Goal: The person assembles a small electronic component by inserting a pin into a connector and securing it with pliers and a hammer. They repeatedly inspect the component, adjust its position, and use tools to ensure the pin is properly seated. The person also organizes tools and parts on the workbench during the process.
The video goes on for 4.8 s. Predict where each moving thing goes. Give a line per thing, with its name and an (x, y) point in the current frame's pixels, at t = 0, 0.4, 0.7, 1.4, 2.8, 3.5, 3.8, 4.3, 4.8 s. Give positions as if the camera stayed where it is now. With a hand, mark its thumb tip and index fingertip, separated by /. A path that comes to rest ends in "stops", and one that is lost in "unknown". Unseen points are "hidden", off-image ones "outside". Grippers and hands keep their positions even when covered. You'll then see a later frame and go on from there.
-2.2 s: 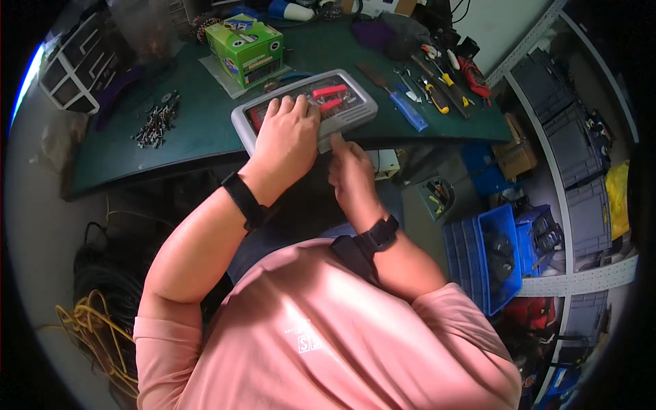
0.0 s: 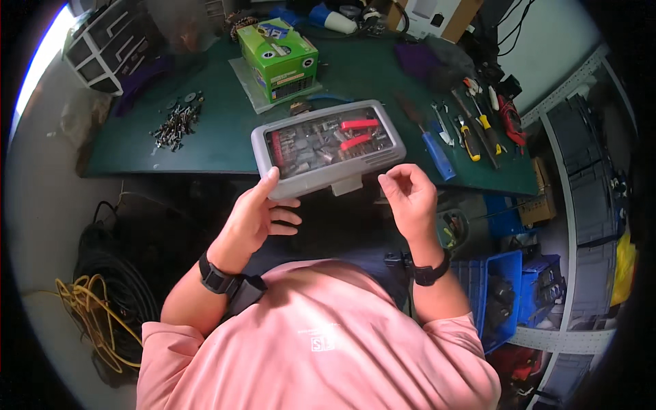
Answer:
grey tool case with clear lid: (328, 147) (322, 158) (314, 169) (320, 167) (296, 130) (328, 117) (326, 113) (336, 125) (321, 152)
left hand: (267, 170)/(291, 190) (262, 175)/(283, 187) (253, 179)/(273, 191) (329, 215)/(336, 210) (328, 183)/(319, 148) (328, 134)/(299, 110) (320, 127)/(301, 104) (308, 133)/(297, 119) (284, 206)/(261, 171)
right hand: (378, 178)/(386, 181) (387, 189)/(409, 174) (351, 191)/(348, 131) (346, 163)/(344, 125) (341, 167)/(323, 132) (349, 135)/(341, 95) (339, 136)/(337, 95) (350, 151)/(347, 102) (393, 184)/(386, 154)

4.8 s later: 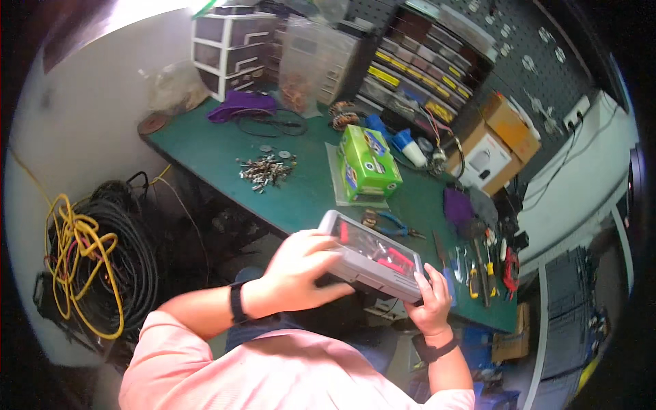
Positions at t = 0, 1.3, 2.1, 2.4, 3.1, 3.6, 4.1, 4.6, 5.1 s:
grey tool case with clear lid: (373, 256) (193, 144) (194, 137) stops
green cardboard box: (368, 164) (368, 164) (368, 164) (368, 164) (364, 164) (366, 165) (363, 149) (230, 92) (195, 110)
left hand: (344, 286)/(345, 257) (172, 136)/(177, 139) (172, 129)/(170, 137) (167, 118)/(157, 115) (340, 154)/(334, 161) (345, 147)/(351, 159) (341, 133)/(339, 148) (218, 87)/(218, 98) (194, 103)/(191, 113)
right hand: (411, 296)/(418, 274) (310, 266)/(309, 239) (356, 297)/(359, 275) (379, 259)/(385, 234) (393, 151)/(376, 165) (380, 161)/(370, 167) (384, 153)/(374, 147) (247, 81)/(245, 78) (213, 90)/(216, 88)

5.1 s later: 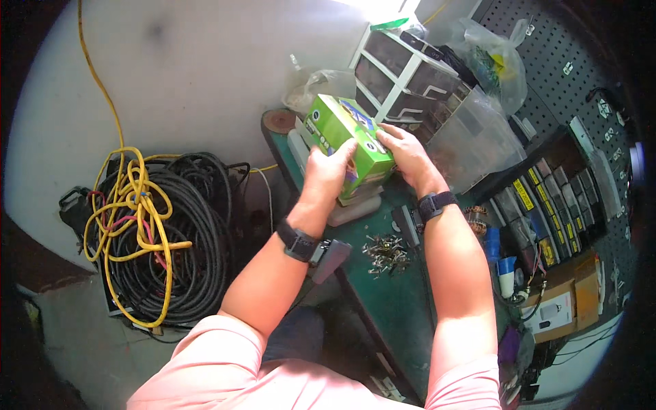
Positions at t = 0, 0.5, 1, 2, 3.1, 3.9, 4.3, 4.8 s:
small transformer component: (447, 340) (447, 340) (447, 340) (446, 333) (439, 392) (451, 389) (484, 371) (465, 355)
left hand: (354, 142)/(340, 143) (310, 159)/(292, 143) (419, 256)/(423, 247) (439, 337)/(454, 327) (424, 397)/(448, 378) (441, 401)/(462, 374) (445, 336)/(459, 323) (433, 357)/(434, 347)
right hand: (376, 133)/(376, 128) (404, 149)/(412, 137) (491, 407)/(506, 392) outside (430, 401)/(452, 396) (451, 390)/(458, 380) (485, 373)/(487, 364) (460, 358)/(462, 352)

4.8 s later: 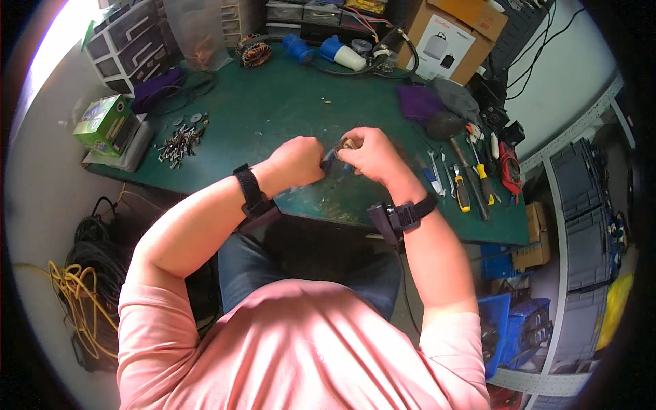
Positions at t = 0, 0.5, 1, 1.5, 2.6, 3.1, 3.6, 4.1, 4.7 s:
small transformer component: (347, 146) (346, 153) (344, 154) (341, 156) (349, 157) (347, 153) (345, 152) (342, 155) (338, 158)
blue-handled pliers: (330, 156) (333, 153) (334, 154) (332, 156) (338, 152) (337, 151) (339, 149) stops
left hand: (317, 174)/(312, 167) (323, 170)/(313, 165) (326, 175)/(316, 168) (324, 177)/(315, 171) (326, 181)/(318, 174) (328, 180)/(319, 169) (337, 188)/(320, 163) (338, 186)/(320, 170) (327, 187)/(315, 163)
right hand: (339, 152)/(343, 145) (339, 162)/(343, 151) (339, 163)/(344, 144) (352, 166)/(333, 145) (341, 169)/(348, 153) (343, 161)/(350, 147) (342, 164)/(346, 151) (342, 166)/(348, 153) (357, 166)/(363, 147)

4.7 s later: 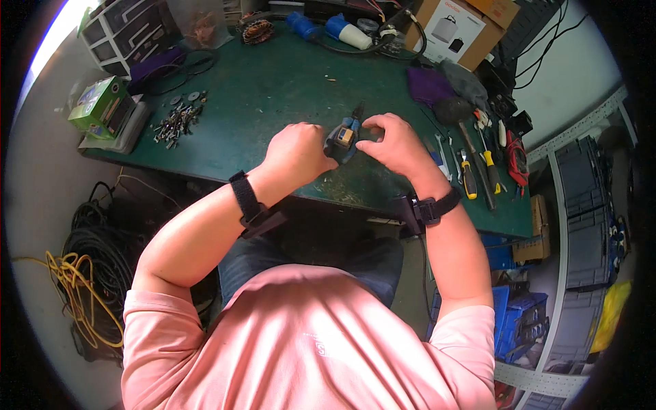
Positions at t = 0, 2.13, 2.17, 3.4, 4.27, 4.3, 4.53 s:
dark rubber mallet: (467, 140) (467, 140) (467, 140) (464, 133) (471, 48) (521, 30) (582, 92)
left hand: (330, 167)/(317, 141) (317, 155)/(312, 128) (310, 158)/(306, 135) (444, 226)/(437, 204) (501, 186)/(488, 165) (541, 181)/(519, 144) (511, 225)/(501, 206)
right hand: (361, 147)/(368, 126) (451, 180)/(458, 168) (457, 186)/(463, 175) (455, 224)/(453, 213) (481, 200)/(470, 183) (512, 198)/(497, 175) (444, 225)/(452, 198)

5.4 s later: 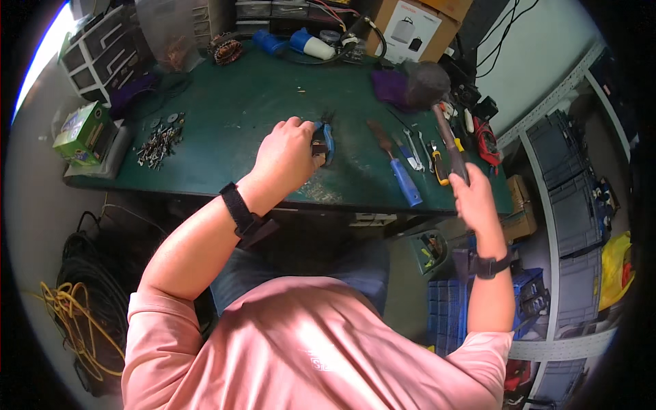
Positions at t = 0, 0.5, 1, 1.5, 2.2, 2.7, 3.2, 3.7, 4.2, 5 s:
small transformer component: (318, 148) (315, 149) (328, 147) (325, 156) (329, 174) (327, 173) (327, 175) (330, 177) (332, 179) (333, 184)
dark rubber mallet: (443, 121) (423, 121) stops
left hand: (314, 161)/(309, 137) (313, 161)/(309, 141) (327, 166)/(316, 131) (325, 176)/(314, 137) (311, 187)/(312, 149) (319, 181)/(322, 166) (318, 187)/(317, 166) (318, 191)/(320, 166) (321, 194)/(321, 167) (326, 195)/(323, 172)
right hand: (453, 176)/(457, 176) (441, 149)/(450, 141) (384, 163)/(390, 129) (335, 177)/(344, 146) (326, 185)/(336, 160) (325, 188)/(332, 164) (326, 191)/(333, 161) (330, 192)/(335, 162) (331, 195)/(337, 165) (338, 189)/(338, 171)

